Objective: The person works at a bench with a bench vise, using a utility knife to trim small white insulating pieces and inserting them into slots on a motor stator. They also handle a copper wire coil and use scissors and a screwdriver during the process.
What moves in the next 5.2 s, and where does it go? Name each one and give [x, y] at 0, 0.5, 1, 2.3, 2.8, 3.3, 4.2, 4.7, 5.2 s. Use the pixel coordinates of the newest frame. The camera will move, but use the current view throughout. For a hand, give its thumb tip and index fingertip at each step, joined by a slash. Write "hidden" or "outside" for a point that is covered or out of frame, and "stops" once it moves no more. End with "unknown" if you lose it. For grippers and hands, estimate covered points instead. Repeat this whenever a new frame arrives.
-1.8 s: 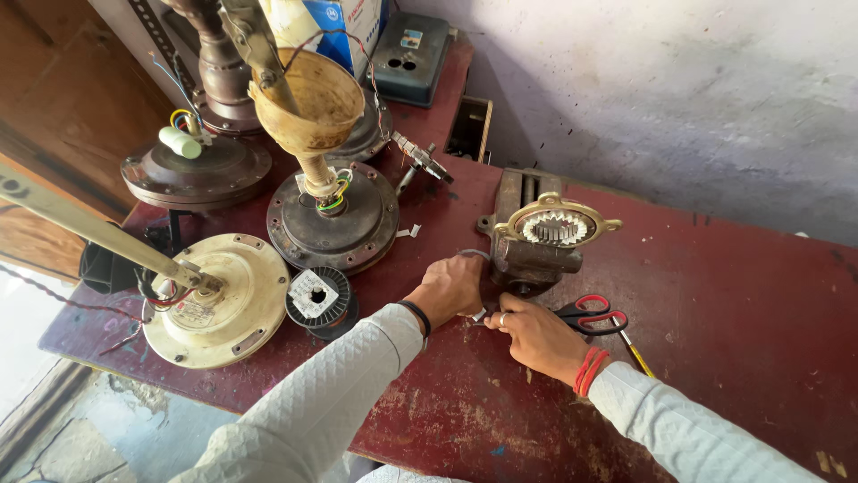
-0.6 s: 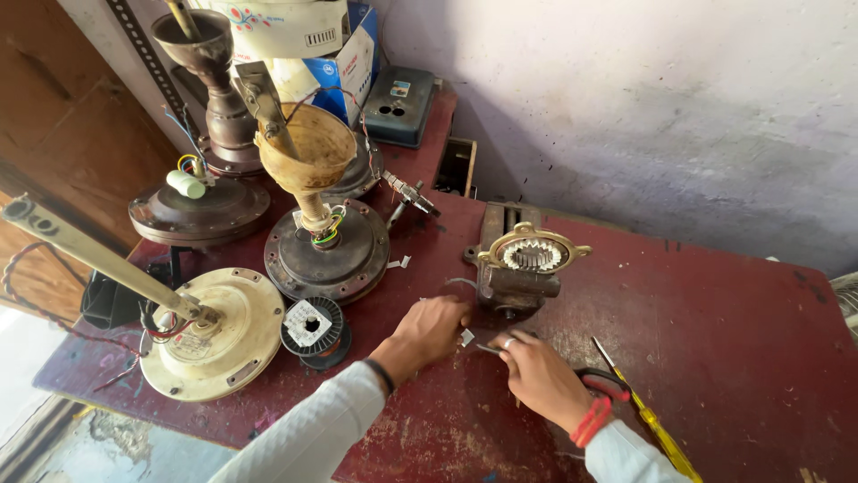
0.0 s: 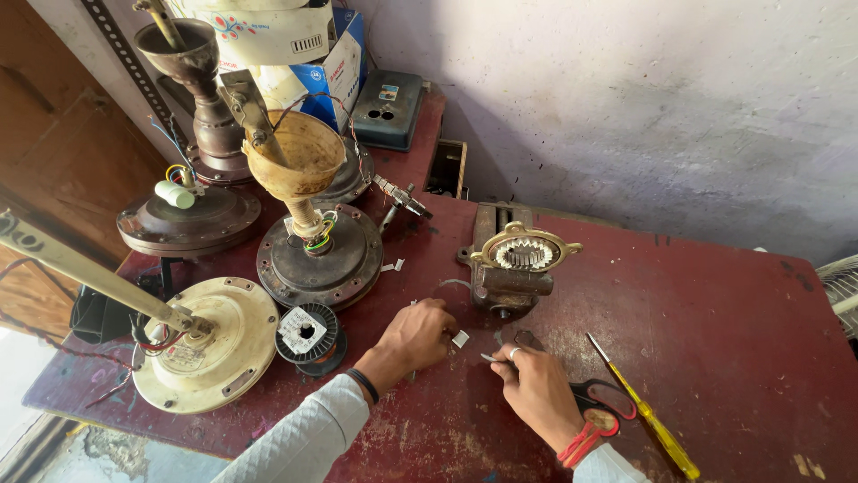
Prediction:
scissors with red and black handles: [585, 394] [566, 380] [545, 357] [548, 343] [553, 352] [550, 354] [558, 373] stops
left hand: [442, 338]/[450, 335] [443, 337]/[451, 328] [447, 332]/[450, 325] [459, 322]/[449, 296] [459, 303]/[457, 290] [457, 315]/[450, 304] [450, 340]/[438, 327] [452, 348]/[450, 333] [451, 356]/[459, 341]
right hand: [497, 365]/[500, 362] [499, 360]/[489, 345] [487, 353]/[476, 332] [495, 347]/[480, 325] [491, 355]/[478, 332] [493, 355]/[477, 332] [505, 363]/[495, 341] [503, 354]/[496, 340] [501, 354]/[493, 340]

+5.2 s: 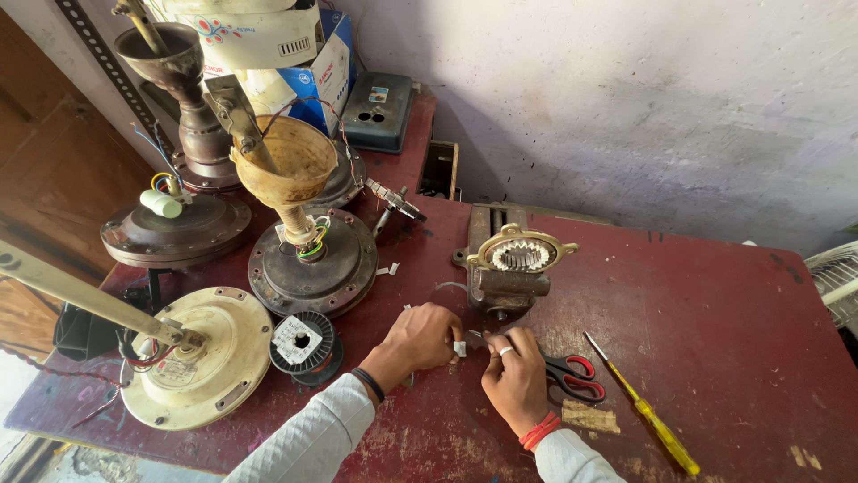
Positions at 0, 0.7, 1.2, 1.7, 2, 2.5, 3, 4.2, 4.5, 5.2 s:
scissors with red and black handles: [554, 373] [535, 348] [529, 328] [531, 328] [531, 329] [534, 332] [554, 359] [540, 380] [537, 385] [570, 394]
left hand: [449, 357]/[456, 341] [449, 338]/[444, 315] [450, 331]/[444, 310] [447, 329]/[448, 310] [453, 324]/[452, 302] [454, 342]/[451, 307] [453, 341]/[451, 320] [443, 343]/[448, 330] [446, 339]/[447, 327] [447, 339]/[455, 326]
right hand: [499, 353]/[490, 340] [483, 362]/[461, 341] [482, 351]/[463, 336] [484, 352]/[468, 340] [484, 357]/[466, 344] [485, 354]/[470, 345] [496, 351]/[481, 331] [472, 361]/[472, 345] [471, 362]/[469, 345] [497, 369]/[496, 365]

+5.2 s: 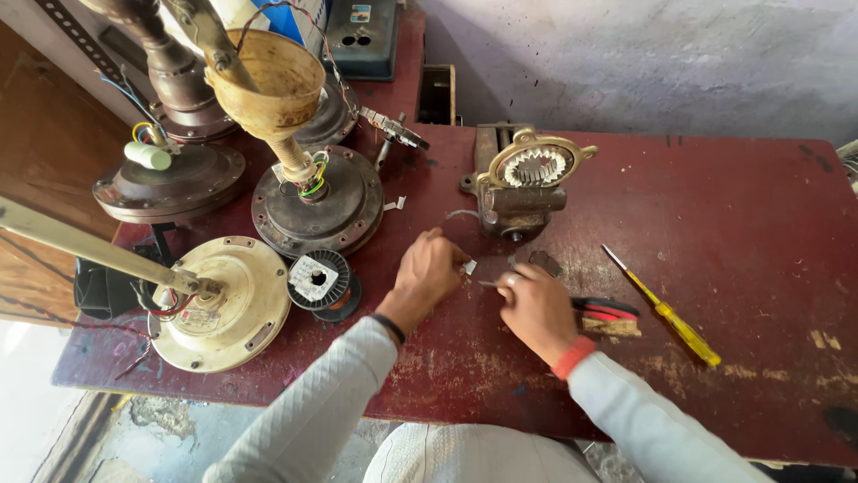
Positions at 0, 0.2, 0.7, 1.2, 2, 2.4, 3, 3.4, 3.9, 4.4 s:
scissors with red and black handles: [583, 307] [644, 349] [636, 354] stops
small white insulating paper piece: [469, 267] [470, 275] [473, 284] [468, 291] [484, 281] [501, 266] [504, 256] [507, 262] stops
left hand: [456, 271]/[463, 258] [463, 284]/[467, 264] [464, 298]/[471, 287] [468, 298]/[471, 270] [484, 285]/[485, 273] [502, 273]/[500, 265] [502, 261]/[502, 252] [507, 263]/[497, 259] [504, 269]/[489, 269] [510, 269]/[500, 254]
right hand: [508, 295]/[507, 291] [554, 315]/[555, 311] [503, 305]/[503, 280] [482, 298]/[484, 282] [490, 285]/[488, 282] [511, 277]/[505, 266] [512, 272]/[507, 257] [516, 271]/[512, 265] [516, 275]/[521, 268] [520, 273]/[534, 267]

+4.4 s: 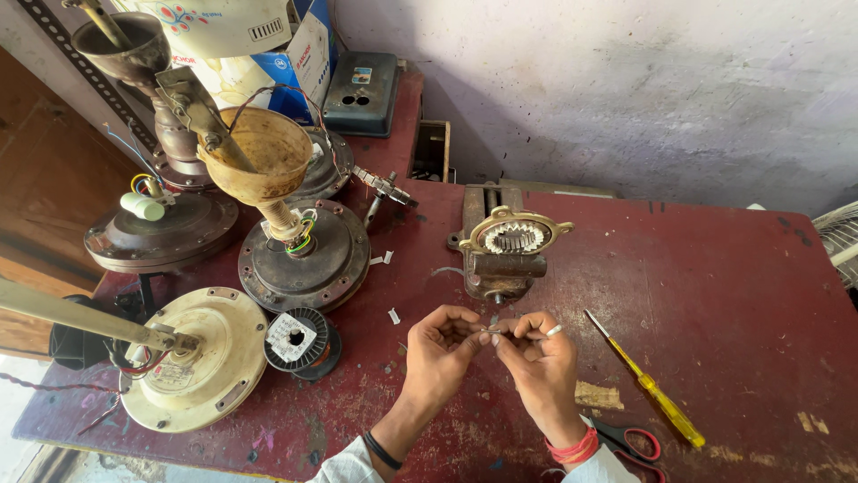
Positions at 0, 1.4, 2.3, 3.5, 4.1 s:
small white insulating paper piece: [492, 329] [511, 253] stops
left hand: [489, 337]/[480, 320] [463, 321]/[459, 304] [462, 324]/[459, 317] stops
right hand: [499, 341]/[514, 335] [511, 259]/[517, 254] stops

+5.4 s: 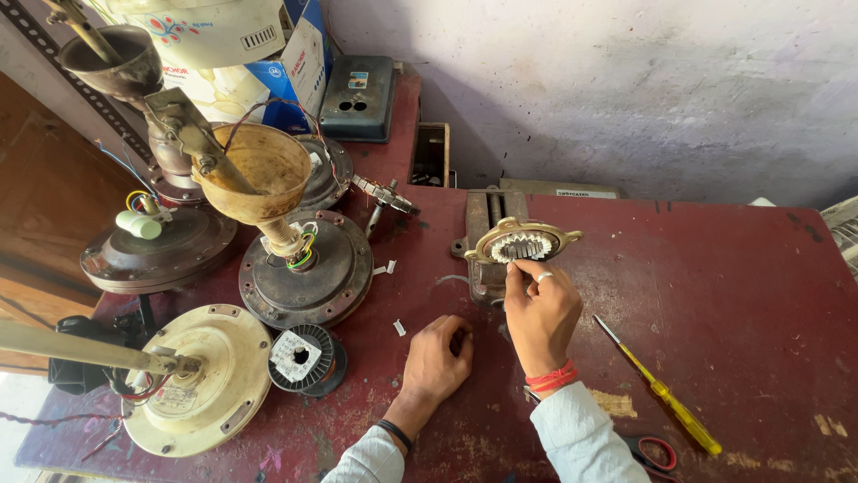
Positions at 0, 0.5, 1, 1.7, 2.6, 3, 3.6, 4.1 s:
scissors with red and black handles: [635, 449] [635, 449] [635, 449] [635, 449] [635, 449] [635, 449] [647, 453] [575, 382]
small white insulating paper piece: [398, 327] [407, 330] [416, 333] [451, 346] [467, 368] [468, 361] [468, 350] [466, 347]
left hand: [469, 337]/[467, 330] [427, 331]/[424, 318] [418, 333]/[416, 314] [449, 338]/[443, 327] [460, 374]/[463, 357] [446, 350]/[457, 342] [460, 354]/[457, 349] [461, 355]/[432, 327]
right hand: [512, 267]/[517, 265] [514, 343]/[515, 324] [542, 379]/[542, 370] [532, 381]/[536, 372] [472, 375]/[477, 369] [475, 349]/[488, 358] [540, 420]/[549, 405] [488, 362]/[492, 354]

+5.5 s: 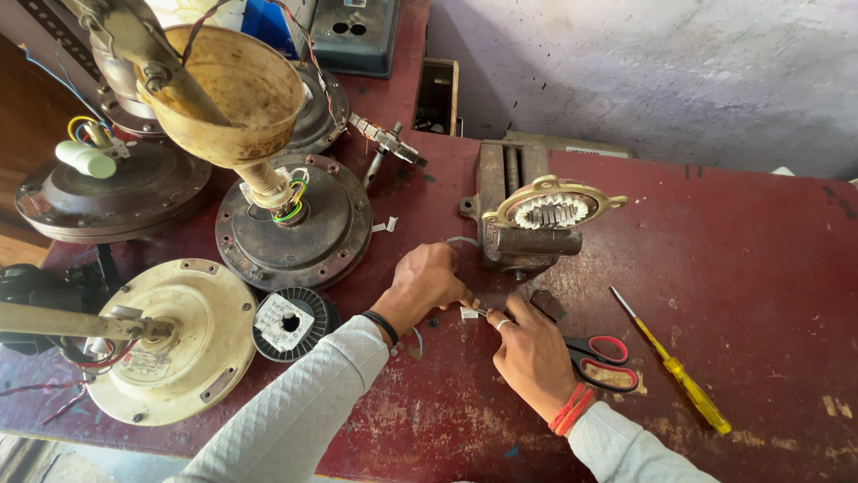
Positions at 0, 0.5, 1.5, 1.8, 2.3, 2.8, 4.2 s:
scissors with red and black handles: [578, 352] [579, 358] [583, 352] [585, 352] [585, 356] [583, 356] [572, 376]
small white insulating paper piece: [469, 313] [468, 314] [469, 316] [474, 318] [471, 314] [468, 315] [466, 335]
left hand: [476, 306]/[450, 286] [474, 308]/[453, 275] [477, 313]/[450, 294] [471, 293]/[466, 271] [478, 301]/[460, 274] [473, 297]/[457, 275] [463, 317]/[465, 284]
right hand: [508, 339]/[493, 314] [508, 343]/[495, 318] [510, 337]/[494, 317] [511, 341]/[495, 317] [510, 347]/[497, 325] [504, 334]/[496, 321] [496, 366]/[485, 342]

